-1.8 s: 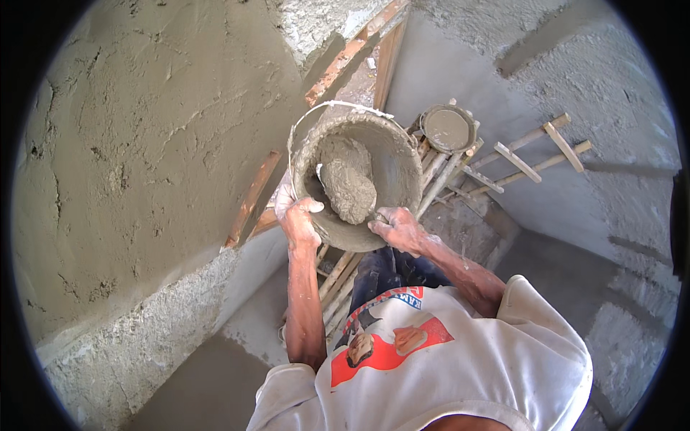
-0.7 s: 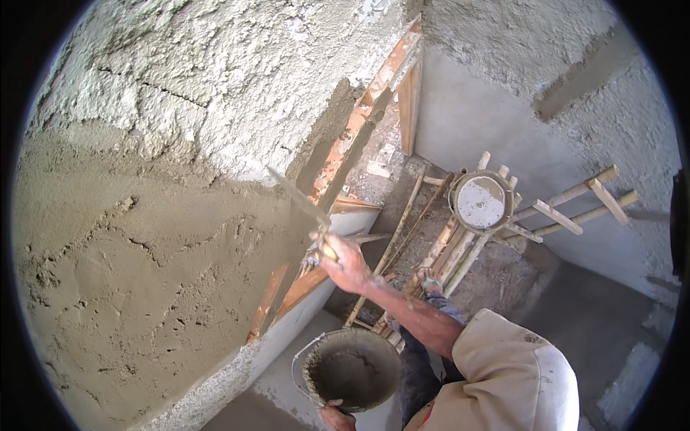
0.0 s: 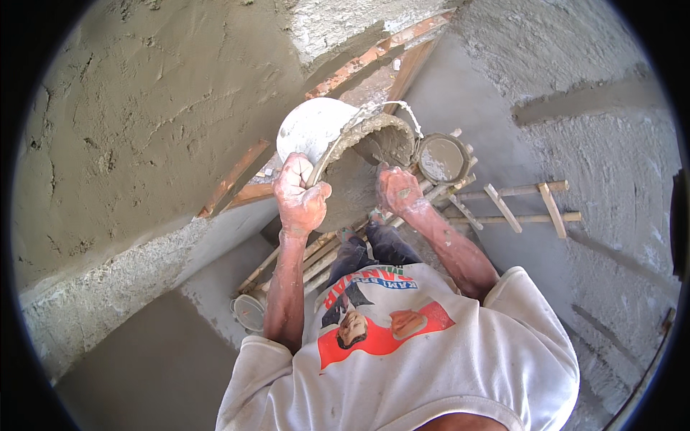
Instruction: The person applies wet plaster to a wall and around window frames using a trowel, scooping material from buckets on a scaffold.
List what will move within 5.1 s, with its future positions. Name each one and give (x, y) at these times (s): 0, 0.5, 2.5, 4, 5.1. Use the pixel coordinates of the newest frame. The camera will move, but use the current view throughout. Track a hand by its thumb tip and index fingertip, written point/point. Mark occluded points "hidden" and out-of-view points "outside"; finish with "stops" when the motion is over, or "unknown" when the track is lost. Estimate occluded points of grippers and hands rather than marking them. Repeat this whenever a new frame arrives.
white plastic bucket with wire handle: (343, 159) (335, 181) (315, 171) (312, 187) (267, 276)
pointed steel trowel with wooden handle: (377, 154) (314, 191) (319, 139) (292, 184) (260, 101)
left hand: (319, 182)/(302, 185) (289, 196)/(267, 194) (254, 179)/(239, 168) (254, 213)/(234, 205) (254, 294)/(243, 291)
right hand: (391, 178)/(392, 166) (322, 222)/(325, 213) (332, 183)/(335, 169) (312, 222)/(316, 212) (248, 125)/(256, 107)

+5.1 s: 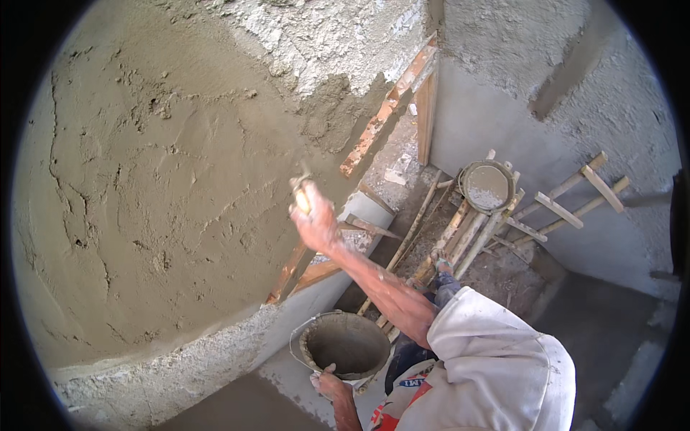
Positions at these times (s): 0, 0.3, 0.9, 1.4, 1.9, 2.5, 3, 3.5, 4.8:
white plastic bucket with wire handle: (345, 347) (343, 310) (364, 251) (357, 263) (381, 253) (347, 309) (354, 327) (373, 242) (376, 244)
pointed steel trowel with wooden handle: (301, 181) (349, 257) (376, 238) (402, 220) (360, 263) (516, 155) (308, 148) (393, 199) (394, 242)
left hand: (334, 366)/(322, 365) (336, 330)/(323, 335) (332, 275)/(307, 284) (335, 299)/(311, 307) (336, 276)/(314, 276) (322, 325)/(319, 319) (330, 354)/(320, 349) (335, 269)/(315, 263) (370, 284)/(344, 292)
right hand: (295, 207)/(298, 187) (388, 297)/(385, 276) (413, 265)/(409, 247) (416, 243)/(415, 223) (387, 298)/(386, 297) (499, 202)/(498, 188) (320, 213)/(318, 187) (414, 245)/(414, 229) (404, 267)/(409, 267)

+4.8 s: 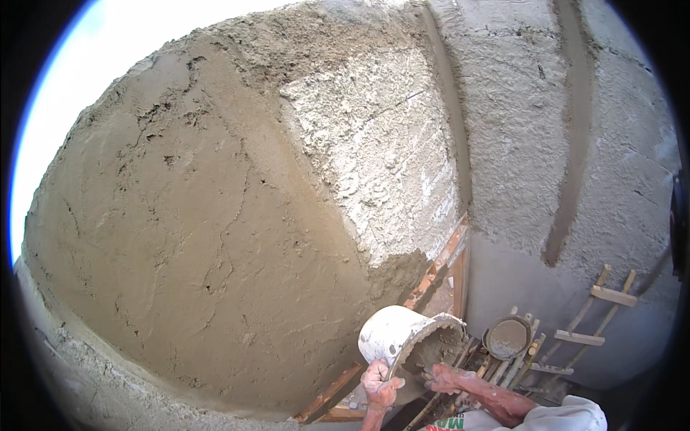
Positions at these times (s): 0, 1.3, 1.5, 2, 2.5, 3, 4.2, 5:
white plastic bucket with wire handle: (410, 347) outside outside (437, 387) (450, 312) (399, 332) stops
pointed steel trowel with wooden handle: (420, 367) (341, 353) (412, 384) (539, 379) (528, 340) (470, 335) (378, 256) (411, 266)
left hand: (402, 379)/(385, 381) outside outside (425, 392)/(424, 397) (439, 345)/(435, 348) (344, 378)/(334, 377) (335, 363)/(327, 365) (332, 363)/(327, 368)
right hand: (426, 384)/(431, 386) (363, 392)/(361, 376) (432, 413)/(429, 407) (534, 396)/(534, 396) (531, 359)/(532, 360) (480, 348)/(482, 349) (398, 254)/(403, 249) (420, 280)/(423, 277)

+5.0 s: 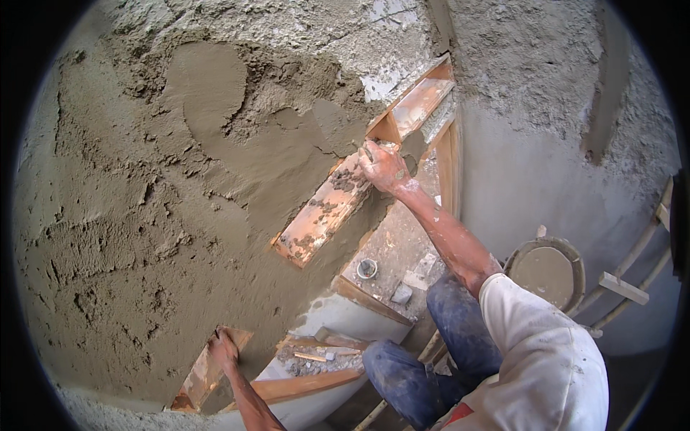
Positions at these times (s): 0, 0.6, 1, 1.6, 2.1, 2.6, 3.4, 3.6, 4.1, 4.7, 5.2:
pointed steel trowel with wooden handle: (336, 127) (379, 201) (561, 274) (533, 289) (544, 279) (552, 162) (555, 262) (575, 277) (540, 288) (559, 240) (474, 136)
left hand: (220, 327)/(220, 334) (221, 324)/(213, 324) (201, 322)/(202, 324) (211, 320)/(207, 321) (290, 330)/(278, 323) (329, 189)/(316, 186) (310, 189)/(300, 187) (312, 185)/(301, 192) (315, 183)/(301, 192) (323, 185)/(313, 192) (323, 190)/(315, 195)
right hand: (360, 154)/(367, 151) (398, 222)/(401, 228) (574, 295)/(577, 289) (549, 300)/(550, 306) (558, 309)/(557, 315) (527, 187)/(528, 179) (569, 281)/(572, 282) (587, 293)/(593, 292) (558, 303)/(559, 307) (560, 273)/(553, 272) (460, 148)/(467, 147)

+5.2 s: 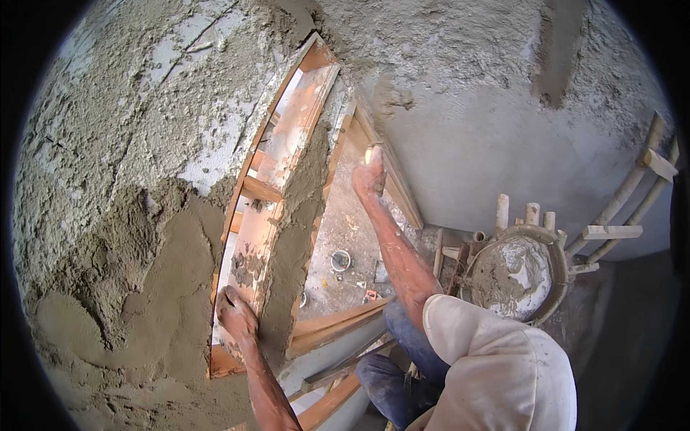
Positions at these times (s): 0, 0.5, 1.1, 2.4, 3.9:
pointed steel trowel with wooden handle: (374, 135) (357, 152) (317, 160) (550, 254) (461, 99)
left hand: (227, 288)/(226, 288) (226, 294)/(223, 294) (226, 292)/(221, 293) (223, 274)/(220, 277) (226, 294)/(223, 296)
right hand: (360, 159)/(371, 151) (366, 166)/(364, 182) (329, 193)/(335, 203) (566, 269)/(571, 264) (419, 123)/(432, 118)

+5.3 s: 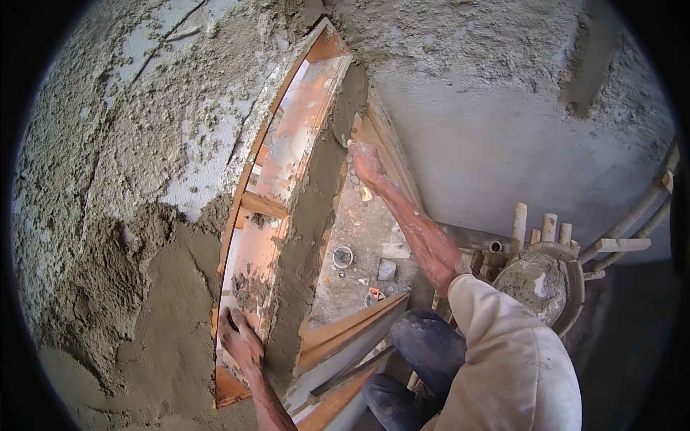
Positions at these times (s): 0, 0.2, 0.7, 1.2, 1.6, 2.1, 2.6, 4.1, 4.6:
pointed steel trowel with wooden handle: (345, 113) (338, 167) (562, 272) (535, 290) (520, 301) (533, 179) (370, 64) (343, 44) (376, 50)
left hand: (233, 312)/(225, 309) (232, 307)/(225, 304) (231, 295)/(225, 292) (229, 292)/(222, 290) (230, 295)/(223, 292) (231, 304)/(225, 301) stops
right hand: (351, 144)/(350, 158) (351, 199)/(354, 216) (577, 297)/(579, 286) (545, 307)/(548, 298) (546, 327)/(547, 319) (528, 245)/(520, 234) (380, 94)/(387, 81) (355, 64)/(348, 68) (369, 101)/(378, 83)

